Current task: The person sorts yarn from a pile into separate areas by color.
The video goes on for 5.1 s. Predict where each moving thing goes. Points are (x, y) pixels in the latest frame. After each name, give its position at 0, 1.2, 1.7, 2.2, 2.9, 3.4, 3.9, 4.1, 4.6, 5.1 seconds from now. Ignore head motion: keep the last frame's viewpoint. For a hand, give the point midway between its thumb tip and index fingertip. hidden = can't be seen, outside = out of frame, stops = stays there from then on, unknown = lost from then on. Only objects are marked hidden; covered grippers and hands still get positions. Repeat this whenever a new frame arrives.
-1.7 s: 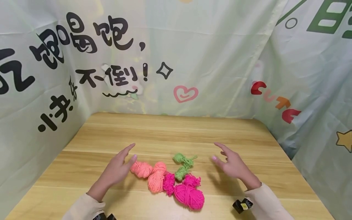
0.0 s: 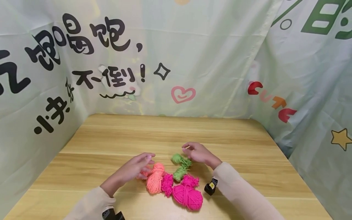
green yarn ball with loose strands: (180, 161) (183, 162) (182, 161) (182, 159) (186, 155) (191, 153) (194, 151) (197, 151) (202, 149) (206, 148)
small green yarn bundle: (180, 174) (180, 174) (181, 174) (181, 174) (181, 174) (180, 178) (182, 175) (180, 172) (178, 168) (178, 164)
large magenta yarn skein: (188, 197) (188, 197) (188, 197) (188, 197) (188, 197) (189, 198) (188, 197) (187, 194) (185, 188) (186, 183)
small magenta yarn bundle: (190, 182) (190, 182) (190, 182) (190, 182) (190, 182) (190, 182) (191, 179) (190, 177) (188, 172) (187, 168)
left hand: (155, 157) (180, 168) (182, 174) (182, 176) (184, 176) (191, 186) (191, 197) (190, 194) (188, 188) (188, 182)
right hand: (185, 149) (177, 156) (177, 158) (179, 153) (183, 147) (187, 145) (192, 144) (194, 143) (199, 141) (204, 140)

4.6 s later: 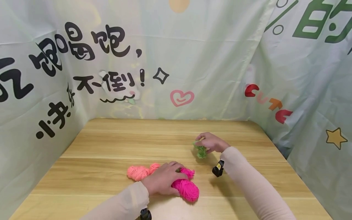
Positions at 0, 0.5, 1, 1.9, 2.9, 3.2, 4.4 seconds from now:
green yarn ball with loose strands: (201, 150) (205, 149) (208, 148) (217, 144) (225, 145) (226, 145) (227, 149)
small green yarn bundle: (178, 170) (178, 166) (177, 164) (179, 164) (180, 154) (181, 150) (195, 144)
large magenta yarn skein: (185, 189) (186, 185) (196, 187) stops
left hand: (188, 189) (188, 183) (185, 167) (184, 166) (184, 155) (187, 153) (202, 143)
right hand: (198, 143) (203, 142) (205, 140) (215, 137) (224, 136) (226, 138) (229, 142)

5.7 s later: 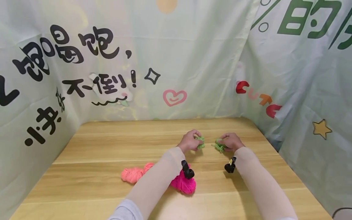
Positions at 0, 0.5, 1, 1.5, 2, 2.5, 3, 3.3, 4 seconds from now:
small green yarn bundle: (200, 143) (203, 145) (206, 145) (209, 144) (212, 145) stops
left hand: (206, 141) (209, 143) (211, 144) (212, 145) (215, 145) (217, 146) (210, 140) (199, 136) (171, 140)
right hand: (222, 141) (222, 142) (221, 142) (222, 142) (223, 142) (223, 142) (222, 141) (222, 141) (227, 134)

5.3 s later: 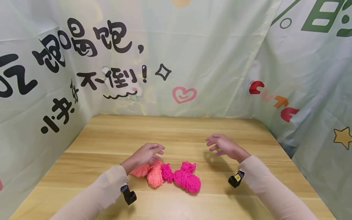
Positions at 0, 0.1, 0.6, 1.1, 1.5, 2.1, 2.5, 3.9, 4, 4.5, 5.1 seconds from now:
small magenta yarn bundle: (188, 167) (188, 167) (188, 167) (188, 167) (188, 167) (186, 167) (185, 168) (184, 164) (184, 164) (185, 159) (186, 153)
left hand: (165, 149) (165, 149) (165, 153) (169, 162) (172, 166) (174, 169) (175, 170) (173, 172) (173, 172) (175, 172) (179, 172)
right hand: (211, 140) (209, 141) (198, 150) (191, 157) (189, 161) (184, 163) (183, 166) (185, 163) (185, 162) (186, 157) (187, 152)

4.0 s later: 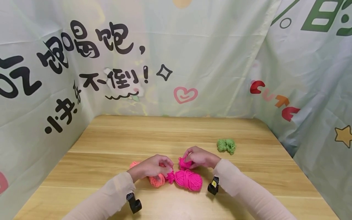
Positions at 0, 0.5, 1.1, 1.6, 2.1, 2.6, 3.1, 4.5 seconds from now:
large magenta yarn skein: (188, 180) (188, 180) (188, 180) (189, 179) (189, 179) (190, 181) (189, 187) (188, 168)
small magenta yarn bundle: (185, 163) (186, 158) (187, 153) (187, 150) (189, 146) (191, 143) (193, 142) (197, 143)
left hand: (175, 171) (176, 171) (181, 172) (187, 174) (194, 179) (196, 184) (193, 190) (193, 169)
right hand: (187, 162) (187, 157) (188, 151) (188, 147) (191, 144) (193, 142) (195, 141) (199, 142)

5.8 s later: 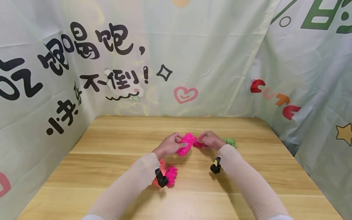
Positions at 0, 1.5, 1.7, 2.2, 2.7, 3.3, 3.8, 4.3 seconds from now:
left hand: (189, 142) (188, 140) (188, 140) (190, 142) (192, 141) (191, 139) (187, 136) (181, 136)
right hand: (201, 141) (201, 141) (201, 141) (201, 141) (201, 141) (204, 139) (206, 135) (203, 131)

